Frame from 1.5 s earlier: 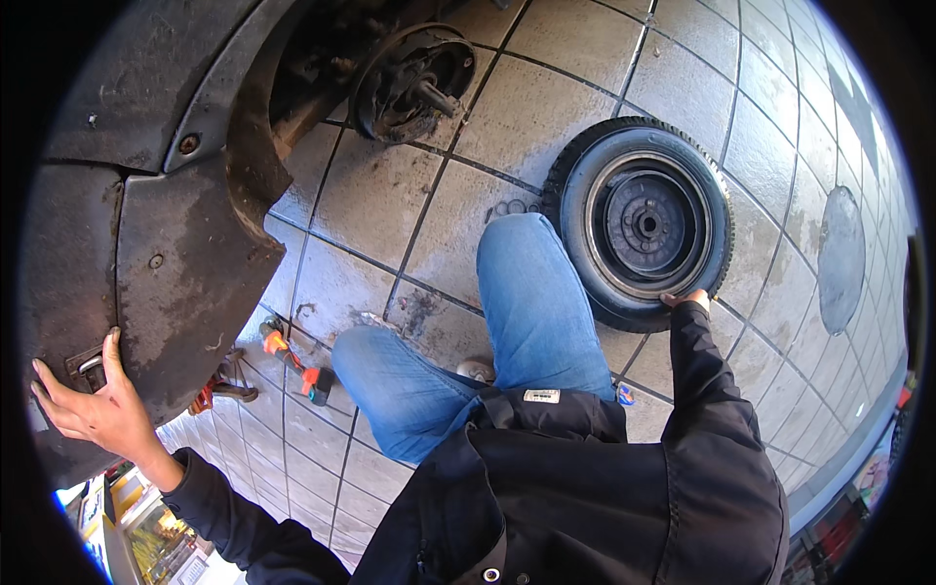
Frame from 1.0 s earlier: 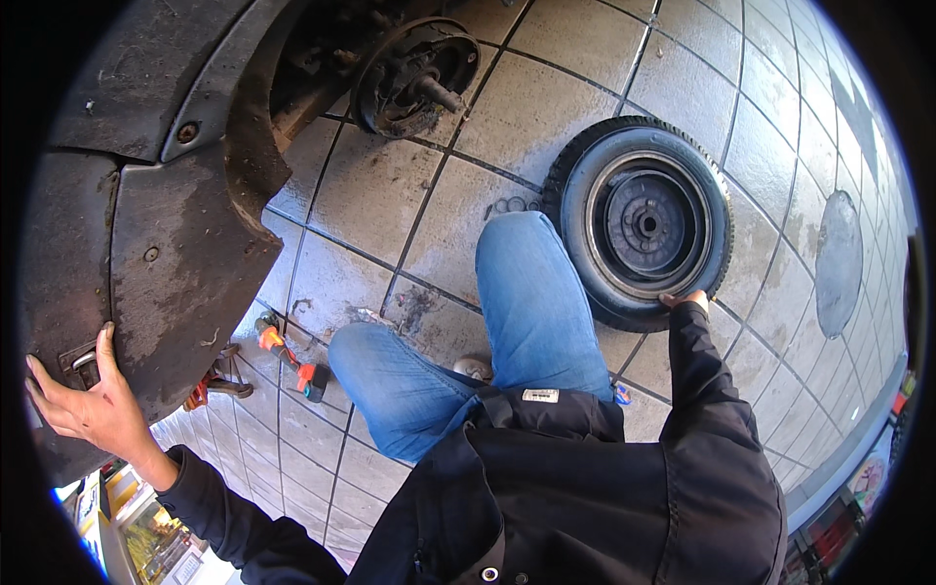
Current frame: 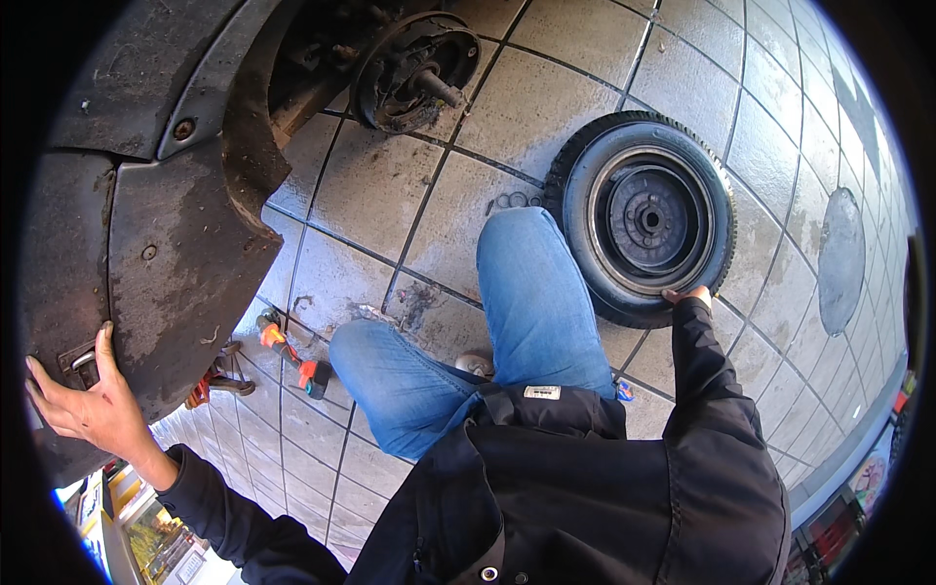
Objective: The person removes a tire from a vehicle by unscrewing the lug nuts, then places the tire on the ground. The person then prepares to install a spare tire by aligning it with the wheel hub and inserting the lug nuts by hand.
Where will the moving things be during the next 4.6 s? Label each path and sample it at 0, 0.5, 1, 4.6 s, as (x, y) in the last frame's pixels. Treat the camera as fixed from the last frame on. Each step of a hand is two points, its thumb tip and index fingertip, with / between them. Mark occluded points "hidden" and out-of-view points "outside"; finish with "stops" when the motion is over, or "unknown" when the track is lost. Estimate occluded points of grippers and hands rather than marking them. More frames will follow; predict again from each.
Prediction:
right hand: (665, 293)/(691, 292) (665, 293)/(690, 290) (665, 294)/(692, 293) (500, 185)/(507, 179)

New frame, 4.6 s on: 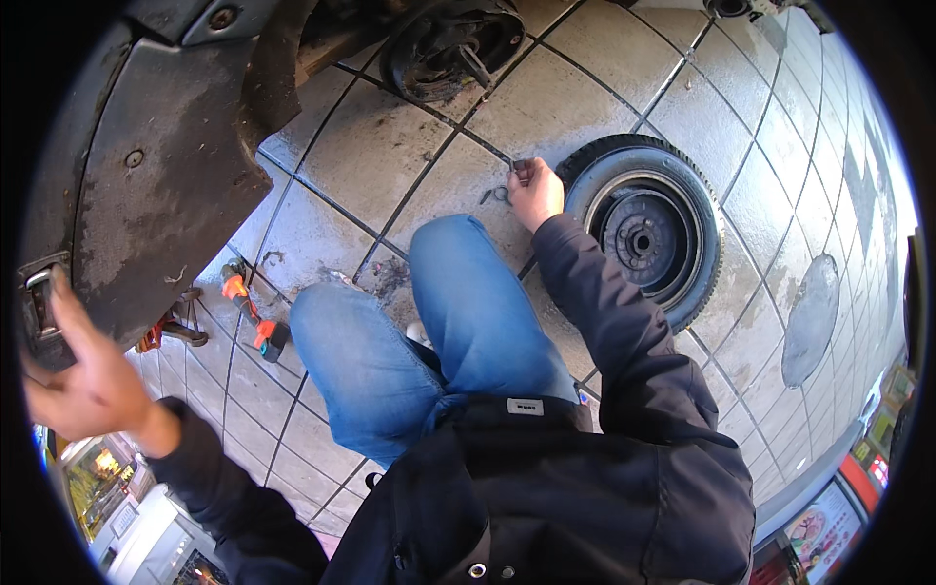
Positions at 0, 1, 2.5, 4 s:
small dark metal bearing: (522, 171) hidden hidden (462, 240)
right hand: (504, 178)/(512, 173) (559, 222)/(564, 219) (619, 145)/(627, 137) (709, 337)/(683, 332)

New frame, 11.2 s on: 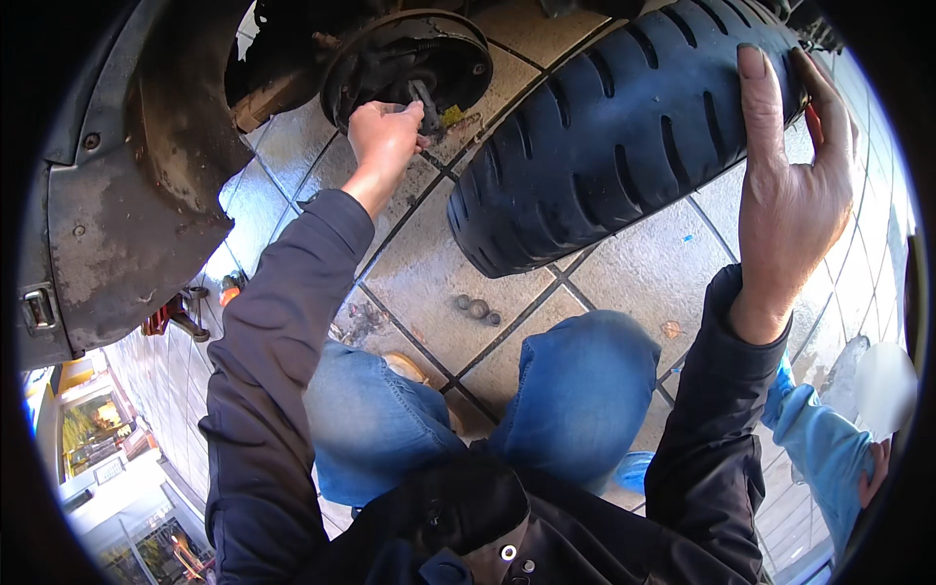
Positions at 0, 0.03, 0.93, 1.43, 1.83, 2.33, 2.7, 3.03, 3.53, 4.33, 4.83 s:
small dark metal bearing: (401, 111) (401, 111) (384, 116) (399, 104) (418, 90) stops
left hand: (418, 99)/(412, 117) (420, 99)/(414, 118) (402, 107)/(396, 105) (410, 113)/(417, 98) (407, 107)/(422, 101) (410, 110)/(414, 107) (398, 120)/(426, 103) (401, 122)/(430, 100) (404, 130)/(426, 100) (392, 134)/(404, 103) (400, 129)/(422, 101)
right hand: (733, 80)/(789, 59) (733, 80)/(788, 58) (750, 91)/(796, 70) (744, 90)/(793, 71) (749, 88)/(790, 65) (744, 83)/(790, 61) (753, 92)/(793, 66) (754, 91)/(799, 71) (768, 111)/(805, 86) (748, 94)/(794, 76) (761, 105)/(787, 69)

